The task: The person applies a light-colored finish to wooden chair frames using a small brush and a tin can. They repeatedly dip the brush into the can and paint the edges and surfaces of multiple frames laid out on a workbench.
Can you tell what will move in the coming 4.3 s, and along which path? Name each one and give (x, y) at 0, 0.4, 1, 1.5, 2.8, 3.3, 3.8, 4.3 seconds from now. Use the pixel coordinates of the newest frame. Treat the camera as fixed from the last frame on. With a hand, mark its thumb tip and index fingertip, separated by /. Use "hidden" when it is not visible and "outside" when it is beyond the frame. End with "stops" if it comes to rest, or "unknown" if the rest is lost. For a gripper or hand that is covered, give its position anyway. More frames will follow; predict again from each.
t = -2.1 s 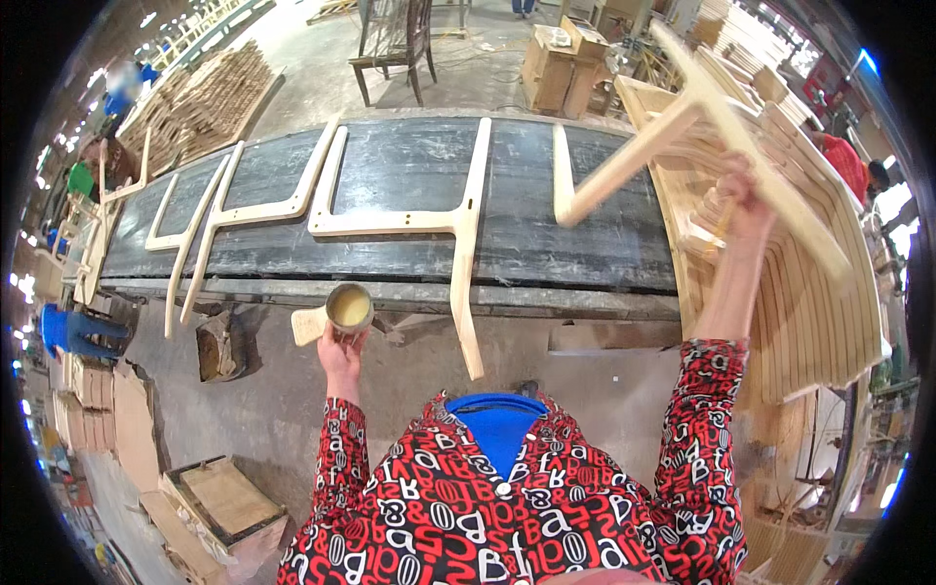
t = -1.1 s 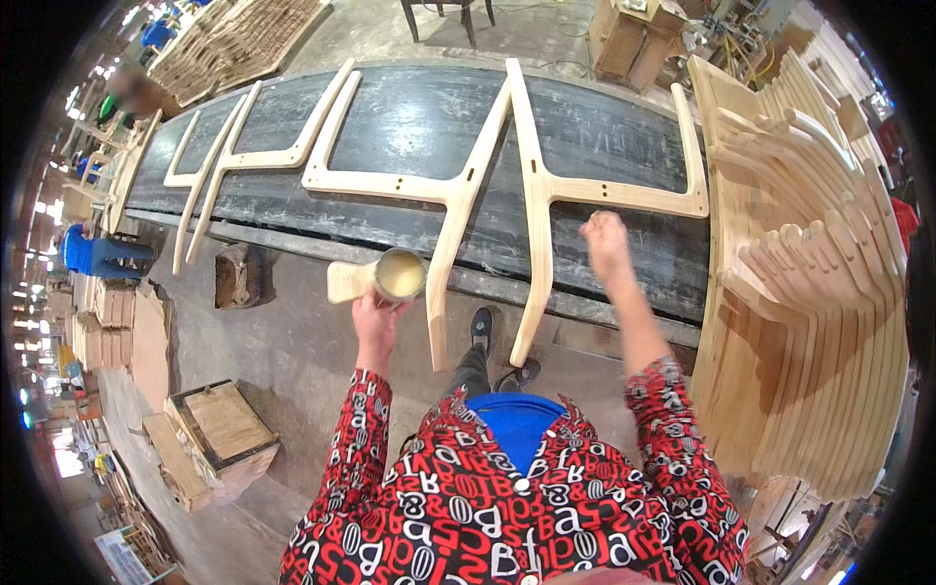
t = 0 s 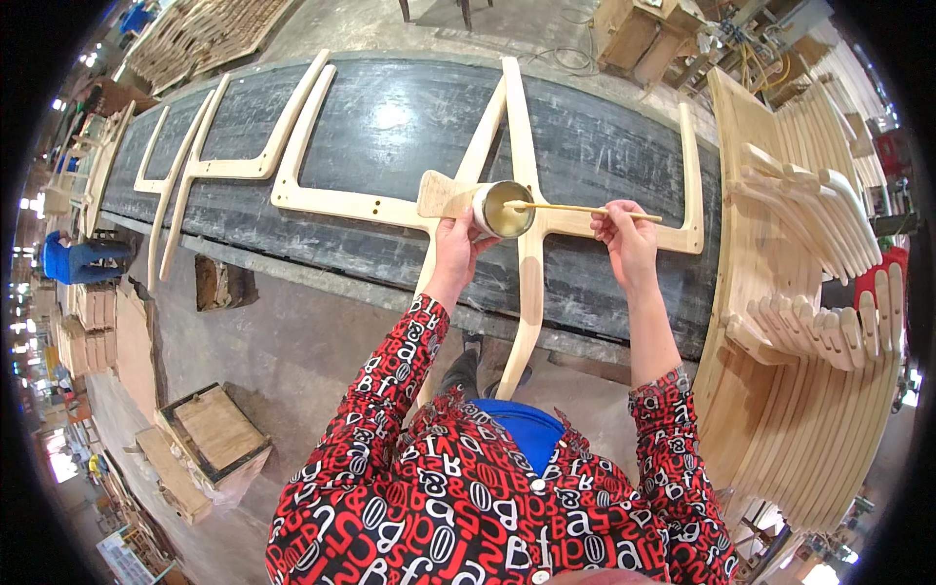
tin can of finish with wooden paddle: (502, 209) (524, 197) (477, 217) (469, 228) (491, 197) (531, 193) (546, 206) (510, 233)
thin wooden brush: (588, 209) (588, 212) (573, 174) (535, 172) (571, 181) (605, 200) (635, 200) (603, 203)
left hand: (468, 204)/(482, 198) (495, 193)/(507, 188) (448, 222)/(459, 216) (438, 233)/(453, 228) (464, 196)/(470, 193) (504, 196)/(514, 191) (520, 207)/(529, 201) (483, 241)/(493, 233)
right hand: (616, 206)/(610, 207) (617, 207)/(610, 218) (578, 164)/(582, 172) (531, 167)/(540, 169) (582, 173)/(582, 178) (628, 196)/(626, 195) (653, 190)/(652, 198) (602, 196)/(610, 200)

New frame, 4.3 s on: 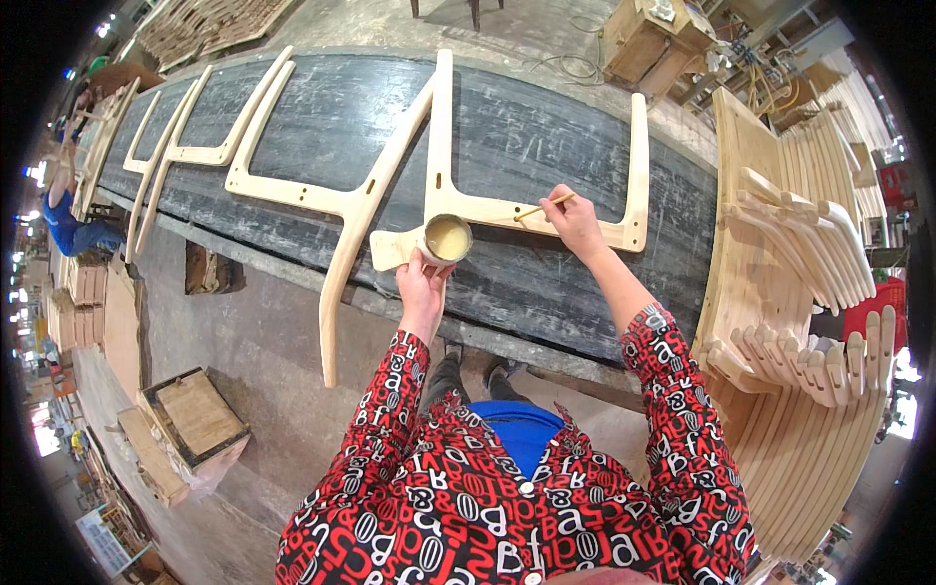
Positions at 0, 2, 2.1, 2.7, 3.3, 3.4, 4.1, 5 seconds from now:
tin can of finish with wooden paddle: (445, 240) (587, 215) (595, 215) (577, 228) (541, 258) (544, 258) (540, 260) (529, 271)
thin wooden brush: (546, 206) (654, 240) (657, 241) (676, 235) (661, 224) (663, 220) (644, 213) (645, 230)
left hand: (413, 248)/(427, 239) (561, 213)/(568, 206) (569, 213)/(575, 206) (549, 226)/(559, 222) (516, 263)/(524, 255) (518, 262)/(527, 255) (515, 264)/(522, 256) (502, 274)/(510, 267)
right hand: (544, 198)/(555, 203) (672, 240)/(670, 242) (675, 241)/(673, 244) (680, 226)/(682, 234) (662, 218)/(668, 222) (663, 214)/(669, 218) (646, 209)/(650, 208) (642, 226)/(650, 230)

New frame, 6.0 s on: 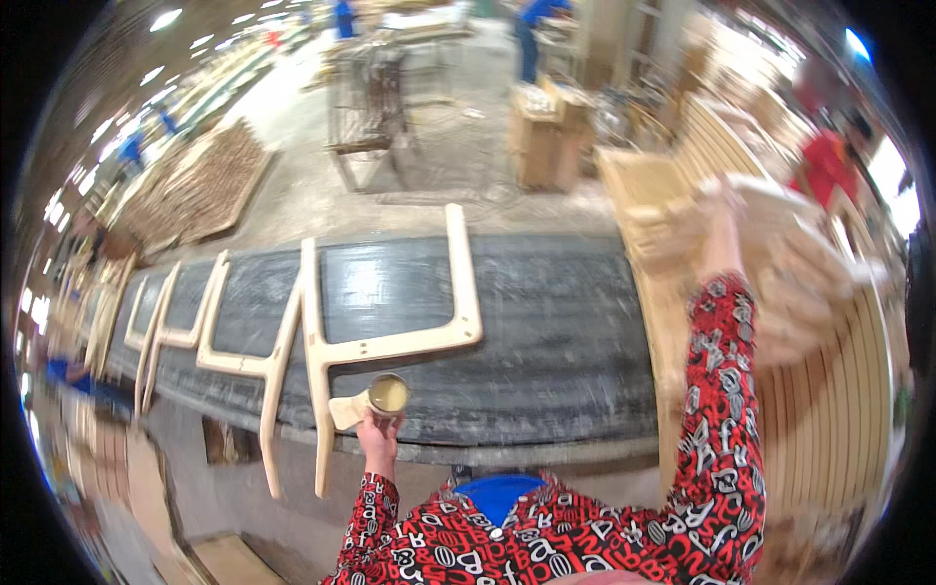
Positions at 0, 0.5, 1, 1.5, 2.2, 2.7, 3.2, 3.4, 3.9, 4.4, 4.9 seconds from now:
tin can of finish with wooden paddle: (386, 395) (364, 400) (360, 415) (373, 433) (439, 434) (471, 431) (474, 371) (481, 361) (504, 357) (483, 383) (475, 374)
thin wooden brush: hidden hidden (637, 308) (693, 462) (688, 428) (684, 406) (607, 405) (616, 422) (591, 396) (550, 364) (520, 350)
pale wooden chair side frame: (760, 197) (723, 190) (671, 184) (590, 321) (568, 349) (556, 376) (528, 368) (527, 366) (541, 356) stops
left hand: (368, 404)/(377, 396) (349, 427)/(352, 418) (342, 424)/(349, 414) (353, 440)/(362, 432) (417, 441)/(426, 433) (448, 437)/(454, 429) (448, 365)/(455, 358) (451, 353)/(460, 346) (482, 347)/(492, 343) (457, 381)/(465, 379) (449, 375)/(458, 370)
right hand: (720, 168)/(724, 191) (683, 177)/(681, 181) (667, 265)/(667, 262) (667, 476)/(665, 455) (658, 478)/(657, 468) (690, 393)/(680, 401) (618, 405)/(617, 402) (630, 419)/(629, 416) (619, 393)/(609, 395) (556, 358)/(555, 359) (519, 344)/(519, 350)

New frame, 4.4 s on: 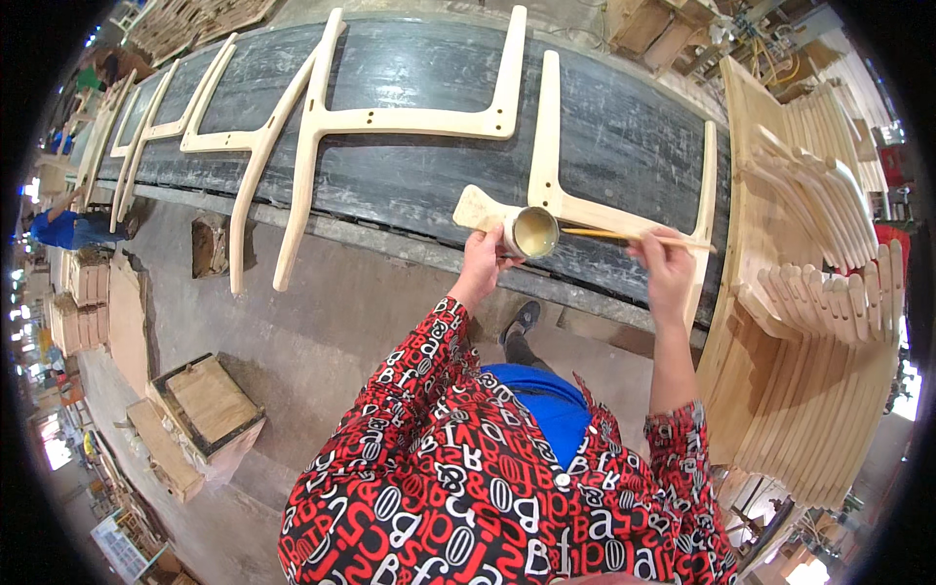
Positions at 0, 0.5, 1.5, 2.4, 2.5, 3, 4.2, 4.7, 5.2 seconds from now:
tin can of finish with wooden paddle: (531, 233) (526, 220) (479, 204) (434, 253) (432, 255) (432, 260) (433, 249) (471, 215) (535, 202)
thin wooden brush: (638, 238) (594, 205) (575, 177) (543, 160) (541, 159) (523, 161) (525, 185) (541, 198) (610, 217)
left hand: (498, 223)/(507, 222) (494, 213)/(504, 209) (453, 208)/(462, 201) (409, 263)/(417, 254) (409, 265)/(416, 255) (407, 271)/(412, 261) (409, 257)/(413, 248) (447, 214)/(451, 210) (512, 200)/(518, 194)
right hand: (649, 235)/(645, 234) (595, 198)/(593, 205) (581, 168)/(581, 175) (537, 159)/(545, 161) (535, 157)/(543, 158) (518, 162)/(527, 163) (526, 186)/(524, 185) (547, 190)/(548, 197) (622, 216)/(620, 214)

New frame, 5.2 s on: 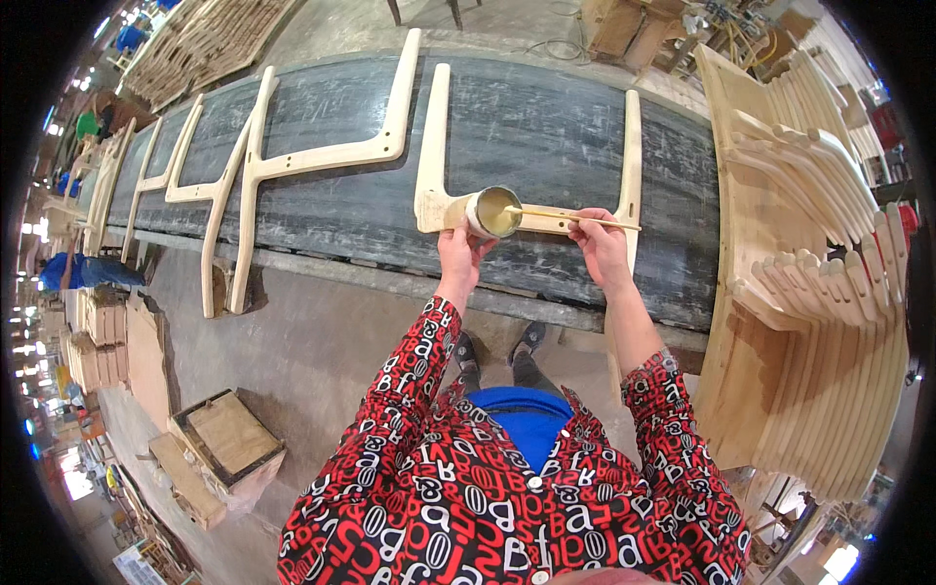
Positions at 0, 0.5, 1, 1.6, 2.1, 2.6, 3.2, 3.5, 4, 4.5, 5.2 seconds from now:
tin can of finish with wooden paddle: (493, 212) (530, 205) (493, 235) (479, 245) (475, 249) (501, 227) (546, 198) (570, 197) (597, 177) (602, 172) (541, 235)
thin wooden brush: (575, 218) (614, 207) (596, 201) (591, 183) (582, 174) (611, 184) (653, 184) (641, 188) (667, 184) (687, 171) (660, 168)
left hand: (466, 214)/(473, 206) (504, 204)/(510, 198) (465, 239)/(472, 230) (450, 252)/(458, 244) (448, 257)/(453, 249) (470, 232)/(477, 224) (520, 194)/(522, 188) (543, 192)/(545, 186) (573, 177)/(580, 172) (574, 172)/(582, 168) (515, 243)/(523, 232)
right hand: (589, 215)/(587, 213) (627, 197)/(624, 206) (590, 198)/(599, 201) (584, 181)/(594, 184) (572, 175)/(584, 173) (611, 184)/(613, 183) (656, 174)/(656, 183) (639, 178)/(638, 188) (683, 181)/(680, 182) (698, 161)/(696, 170) (656, 164)/(664, 167)

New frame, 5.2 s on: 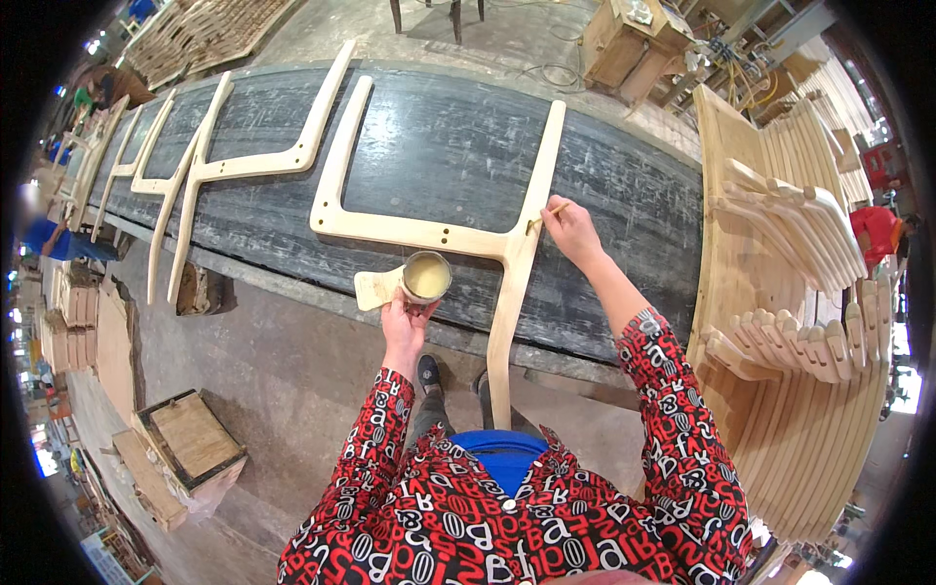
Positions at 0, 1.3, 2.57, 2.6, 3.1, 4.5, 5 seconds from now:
tin can of finish with wooden paddle: (424, 278) (415, 304) (433, 289) (411, 294) (432, 316) (383, 326) (376, 362)
thin wooden brush: (548, 214) (548, 202) (733, 212) (728, 205) hidden hidden hidden
pale wooden chair side frame: hidden hidden hidden hidden (838, 203) (751, 211) (630, 246)
left hand: (397, 285)/(408, 274) (391, 315)/(399, 304) (412, 298)/(423, 289) (401, 299)/(412, 291) (410, 338)/(419, 321) (357, 343)/(367, 330) (356, 380)/(358, 366)
right hand: (543, 209)/(552, 213) (550, 204)/(556, 203) (766, 187)/(751, 185) (780, 180)/(766, 174) (875, 245)/(867, 234) (786, 276)/(805, 249) (550, 252)/(562, 238)

